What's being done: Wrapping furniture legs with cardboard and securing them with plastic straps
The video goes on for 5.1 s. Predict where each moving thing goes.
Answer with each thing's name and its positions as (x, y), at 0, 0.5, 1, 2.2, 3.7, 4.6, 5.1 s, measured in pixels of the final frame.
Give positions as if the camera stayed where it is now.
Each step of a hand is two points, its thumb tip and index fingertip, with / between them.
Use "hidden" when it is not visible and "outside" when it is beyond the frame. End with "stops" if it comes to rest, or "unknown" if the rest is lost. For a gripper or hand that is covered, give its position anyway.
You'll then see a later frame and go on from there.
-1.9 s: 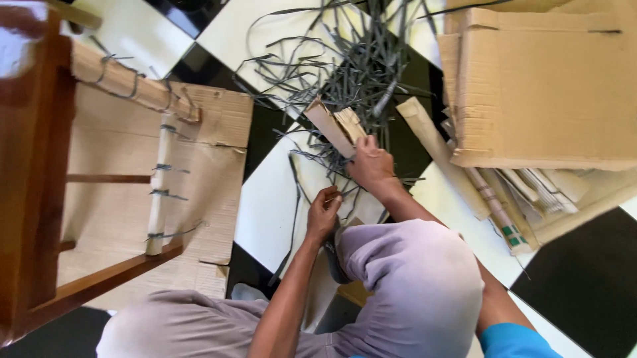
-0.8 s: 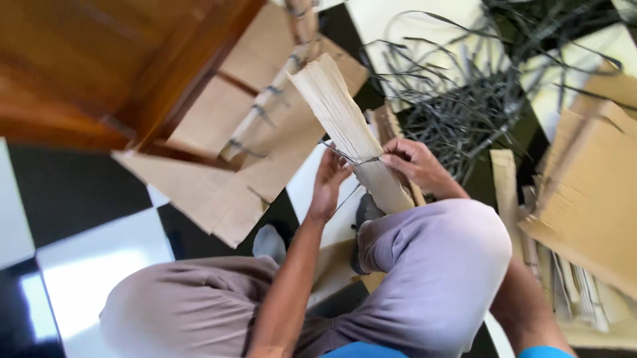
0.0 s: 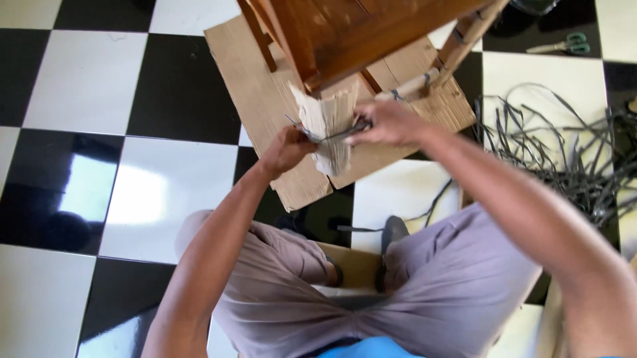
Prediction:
pale corrugated cardboard strip: (329, 124) (304, 118) (298, 119) (300, 119) (300, 116) (292, 120) (293, 119)
black plastic strap: (333, 136) (310, 125) (306, 123) (361, 102) hidden hidden (260, 99)
left hand: (316, 149)/(319, 146) (317, 124)/(295, 115) (310, 127)/(287, 119) (315, 118)/(291, 96) (321, 121)/(299, 93) (274, 90)/(287, 87) (275, 96)/(276, 103)
right hand: (349, 139)/(348, 121) (318, 133)/(325, 128) (312, 118)/(317, 112) (354, 112)/(360, 113) (323, 104)/(329, 113) (285, 122)/(301, 114) (288, 116)/(312, 114)

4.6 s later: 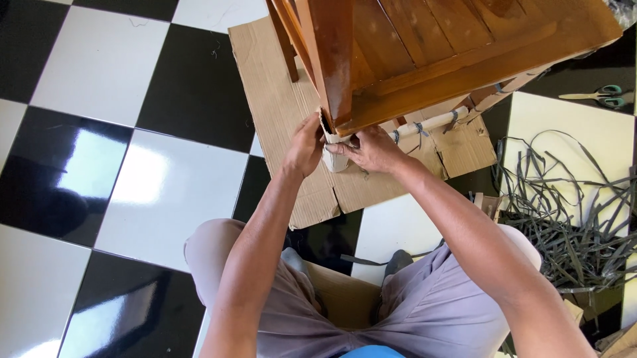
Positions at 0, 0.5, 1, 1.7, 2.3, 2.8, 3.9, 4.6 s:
black plastic strap: hidden (302, 119) (308, 137) (327, 143) (335, 141) (338, 143) (335, 153) (338, 146)
left hand: (317, 111)/(329, 108) (317, 117)/(316, 124) (320, 130)/(318, 131) (338, 137)/(334, 138) (343, 139)/(338, 142) (341, 143)/(339, 145) (344, 157)/(340, 154) (332, 154)/(333, 151)
right hand: (328, 148)/(342, 141) (330, 141)/(353, 141) (388, 120)/(356, 121) (355, 128)/(357, 128) (348, 140)/(346, 139) (345, 152)/(339, 150) (339, 145)/(343, 152) (346, 148)/(341, 149)

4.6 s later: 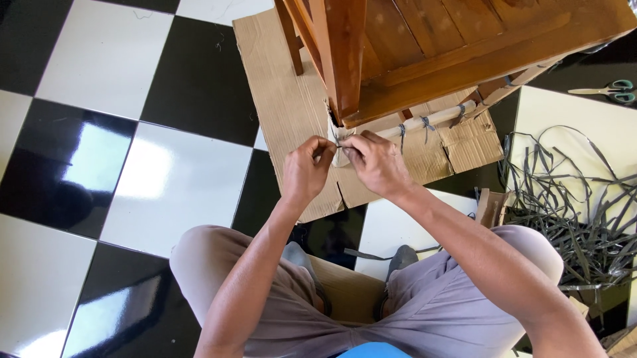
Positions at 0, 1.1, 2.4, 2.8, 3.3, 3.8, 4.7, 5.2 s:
left hand: (332, 153)/(333, 150) (337, 142)/(336, 142) (324, 137)/(322, 139) (322, 134)/(320, 137) (325, 141)/(324, 140) (315, 125)/(315, 130) (336, 149)/(335, 152) (347, 160)/(343, 155)
right hand: (346, 147)/(341, 148) (346, 144)/(347, 143) (352, 144)/(348, 145) (358, 139)/(359, 141) (357, 140)/(357, 140) (359, 139)/(359, 140) (347, 167)/(348, 167) (359, 147)/(357, 148)

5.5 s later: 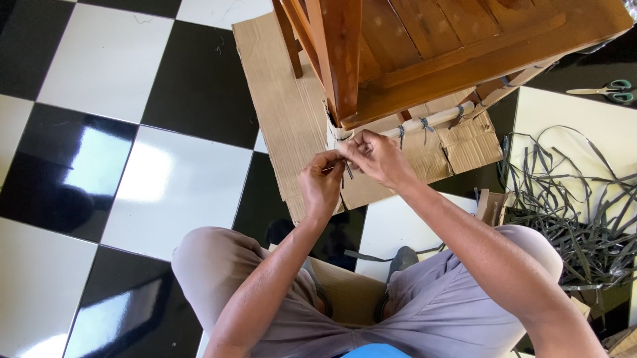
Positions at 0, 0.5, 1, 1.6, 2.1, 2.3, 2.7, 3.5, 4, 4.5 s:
black plastic strap: (342, 158) (340, 154) (336, 145) stops
left hand: (344, 163)/(342, 157) (340, 163)/(339, 157) (334, 151)/(334, 157) (332, 146)/(333, 149) (332, 148)/(333, 152) (333, 148)/(333, 152) (337, 157)/(334, 152) (336, 150)/(332, 151) (332, 151)/(330, 152) (332, 154)/(331, 155)

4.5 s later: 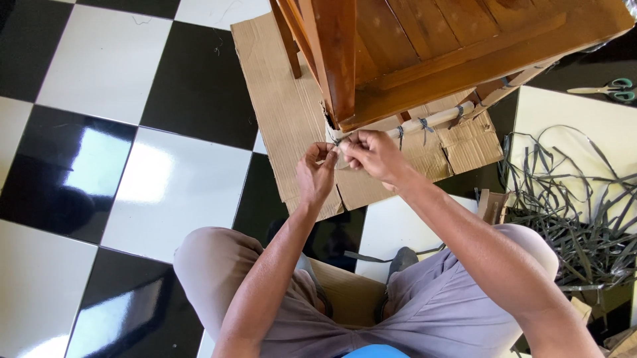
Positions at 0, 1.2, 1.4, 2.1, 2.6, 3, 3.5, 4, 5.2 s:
black plastic strap: hidden hidden hidden hidden hidden hidden (470, 210) (417, 188) (369, 182)
left hand: (335, 153)/(334, 154) (352, 155)/(351, 159) (368, 162)/(366, 166) (462, 215)/(458, 213) (456, 225)/(452, 224) (451, 224)/(448, 224) (455, 208)/(453, 214) (418, 181)/(416, 183) (367, 168)/(363, 174)
right hand: (344, 147)/(342, 151) (397, 116)/(380, 124) (417, 120)/(401, 126) (457, 225)/(455, 227) (491, 263)/(496, 257) (481, 259)/(485, 254) (465, 217)/(470, 213) (418, 207)/(419, 201) (374, 187)/(372, 192)

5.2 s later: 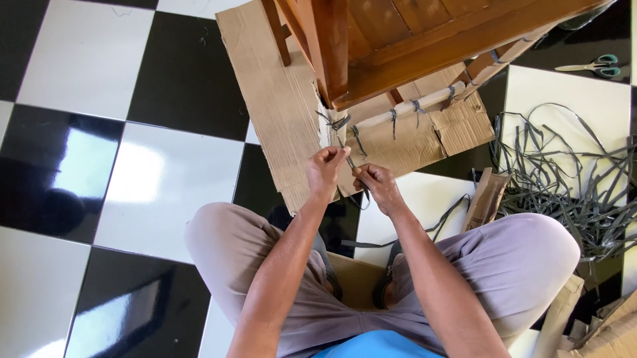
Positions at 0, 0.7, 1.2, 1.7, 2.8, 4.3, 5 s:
black plastic strap: (351, 164) (367, 152) (356, 116) (343, 110) (340, 143) (331, 156) (333, 144)
left hand: (349, 150)/(345, 157) (298, 122)/(302, 134) (310, 89)/(318, 84) (311, 94)/(315, 95) (333, 144)/(330, 143) (340, 156)/(338, 150) (330, 145)/(330, 151)
right hand: (357, 169)/(356, 175) (391, 156)/(389, 167) (366, 96)/(367, 94) (345, 112)/(349, 117) (343, 151)/(342, 151) (334, 143)/(333, 140) (339, 148)/(336, 148)

